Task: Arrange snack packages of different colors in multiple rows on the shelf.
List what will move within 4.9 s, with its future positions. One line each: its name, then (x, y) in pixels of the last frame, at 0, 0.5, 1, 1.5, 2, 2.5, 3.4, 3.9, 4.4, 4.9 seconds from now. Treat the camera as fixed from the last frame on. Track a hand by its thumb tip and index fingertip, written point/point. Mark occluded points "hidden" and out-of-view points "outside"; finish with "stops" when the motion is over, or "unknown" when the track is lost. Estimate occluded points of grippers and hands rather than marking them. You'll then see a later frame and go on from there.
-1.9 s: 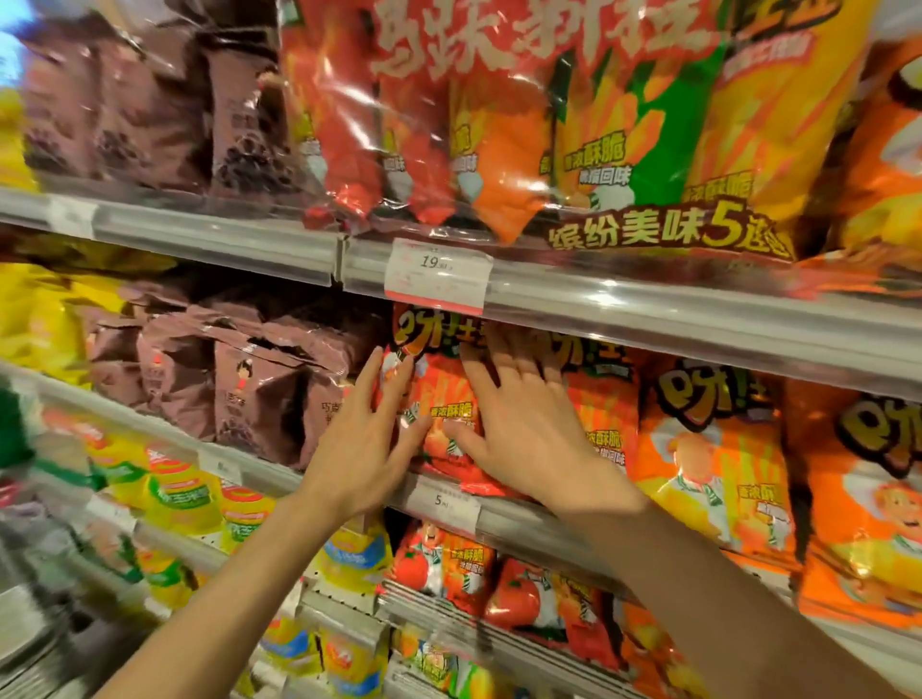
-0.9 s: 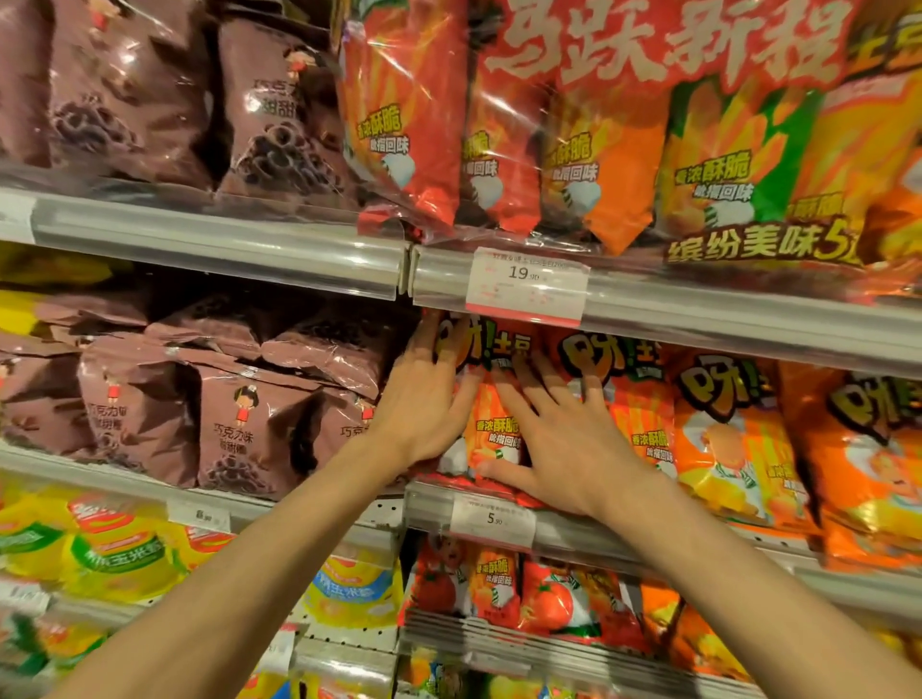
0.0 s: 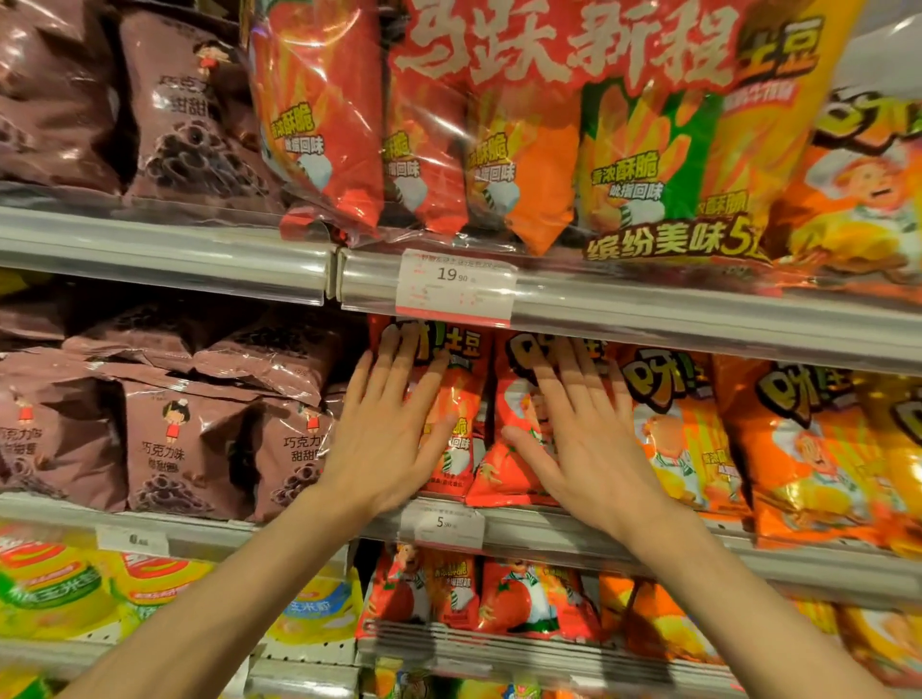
red tomato potato snack bag: (425, 406) (398, 408) stops
red tomato potato snack bag: (547, 421) (538, 422) (542, 421) (552, 426) (525, 423) stops
orange potato snack bag: (800, 450) (800, 450) (800, 450) (800, 450) (812, 448) (819, 450) (814, 458) (802, 462) (826, 462) (810, 460)
left hand: (451, 410)/(440, 357) (538, 466)/(513, 402) (547, 482)/(549, 384) (575, 455)/(568, 394) (670, 490)/(666, 418) (677, 484)/(668, 427) (786, 441)/(744, 396) (810, 423)/(793, 369) (867, 500)/(842, 424) (819, 526)/(799, 440)
right hand: (510, 423)/(537, 364) (569, 475)/(587, 380) (562, 482)/(583, 384) (674, 444)/(696, 401) (733, 511)/(749, 501) (738, 493)/(751, 497) (862, 492)/(858, 432) (860, 543)/(860, 473) (864, 535)/(869, 448) (878, 531)/(856, 459)

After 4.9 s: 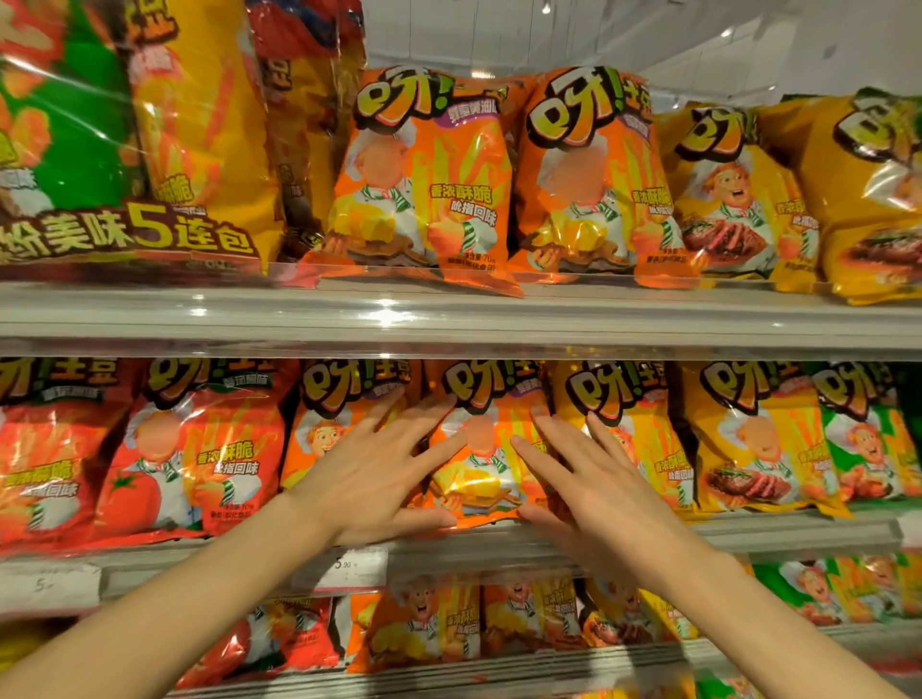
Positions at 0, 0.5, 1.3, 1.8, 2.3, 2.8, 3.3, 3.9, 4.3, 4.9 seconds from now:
yellow potato snack bag: (622, 437) (622, 437) (612, 440) (605, 438) (608, 437) (598, 437) (597, 437) (575, 440) stops
yellow potato snack bag: (756, 437) (756, 437) (756, 437) (756, 437) (756, 437) (742, 433) (737, 433) (725, 433) (734, 436) (712, 435)
green potato snack bag: (864, 432) (864, 432) (864, 432) (864, 432) (864, 432) (864, 432) (864, 432) (864, 432) (847, 431) (833, 431)
left hand: (457, 514)/(465, 427) (487, 457)/(474, 390) (569, 443)/(562, 397) (654, 400)/(603, 371) (648, 413)/(609, 372) (656, 453)/(628, 395) (700, 462)/(669, 401) (760, 458)/(731, 398) (847, 452)/(821, 397) (881, 468)/(833, 394)
right hand: (522, 508)/(520, 437) (502, 455)/(514, 390) (627, 473)/(655, 402) (647, 490)/(675, 440) (658, 487)/(680, 437) (744, 428)/(750, 390) (736, 436)/(743, 375) (789, 445)/(775, 394) (896, 431)/(879, 385) (898, 452)/(876, 392)

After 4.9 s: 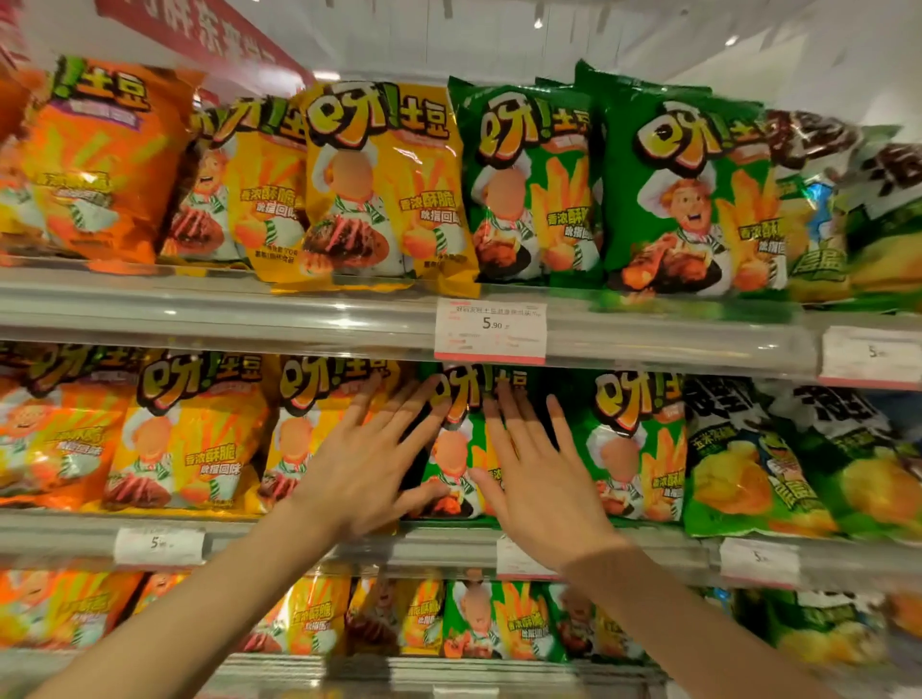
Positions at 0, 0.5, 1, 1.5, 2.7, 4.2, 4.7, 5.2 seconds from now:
green potato snack bag: (475, 442) (476, 445) (479, 441) (441, 442) stops
green potato snack bag: (634, 444) (634, 444) (615, 449) (614, 446) (589, 440) (556, 444) stops
green and white corn snack bag: (746, 458) (746, 458) (746, 458) (746, 458) (740, 461) (735, 454) (718, 459) (718, 459)
green and white corn snack bag: (862, 461) (862, 461) (862, 461) (862, 461) (876, 461) (842, 459) (835, 463) (821, 460)
left hand: (449, 482)/(442, 400) (448, 492)/(449, 401) (459, 489)/(450, 409) (622, 498)/(613, 397) (721, 510)/(709, 436) (833, 500)/(800, 447) (898, 521)/(872, 436) (883, 526)/(845, 439)
right hand: (472, 466)/(493, 401) (477, 491)/(494, 412) (538, 472)/(553, 397) (659, 505)/(669, 402) (785, 488)/(783, 412) (889, 470)/(865, 414) (915, 515)/(892, 437) (909, 514)/(886, 439)

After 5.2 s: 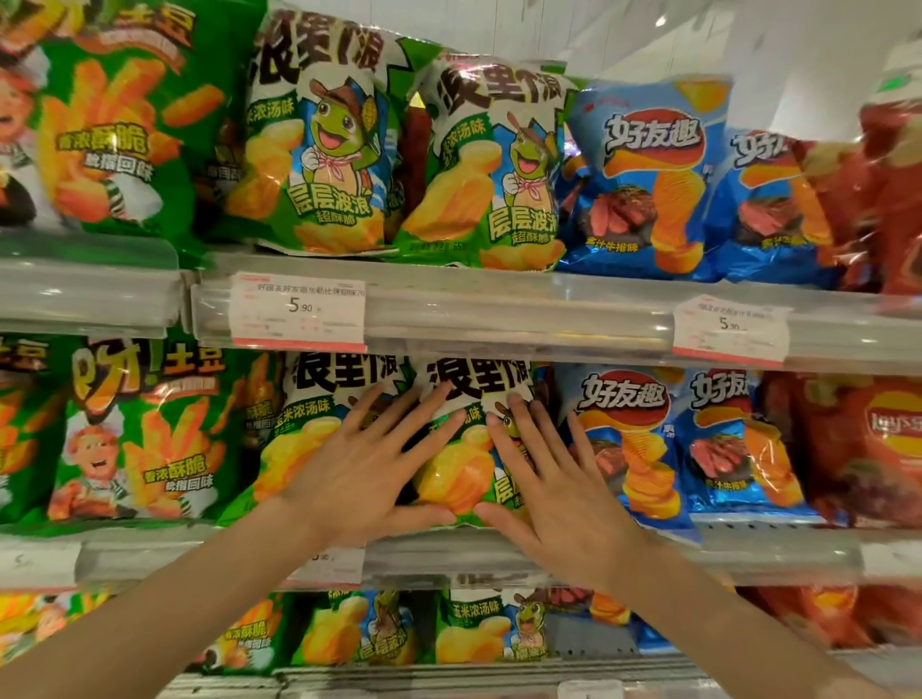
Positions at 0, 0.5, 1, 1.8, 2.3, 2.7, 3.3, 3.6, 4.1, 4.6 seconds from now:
blue steak chip bag: (627, 444) (627, 444) (612, 447) (610, 452) (603, 449) (603, 447) (604, 443) (603, 442) (584, 441) (594, 445)
blue steak chip bag: (735, 444) (735, 444) (735, 444) (735, 444) (735, 444) (735, 444) (735, 444) (725, 440) (711, 440) (711, 443)
left hand: (451, 514)/(456, 415) (457, 507)/(451, 417) (592, 480)/(571, 416) (600, 504)/(596, 408) (609, 514)/(589, 426) (622, 492)/(590, 409) (630, 490)/(588, 411) (690, 481)/(670, 418) (695, 461)/(659, 401) (663, 437)/(641, 390)
right hand: (480, 499)/(494, 414) (494, 495)/(504, 408) (644, 465)/(647, 413) (659, 465)/(667, 383) (672, 494)/(654, 381) (664, 495)/(652, 388) (667, 491)/(658, 392) (761, 461)/(751, 394) (731, 480)/(727, 417) (707, 435)/(707, 384)

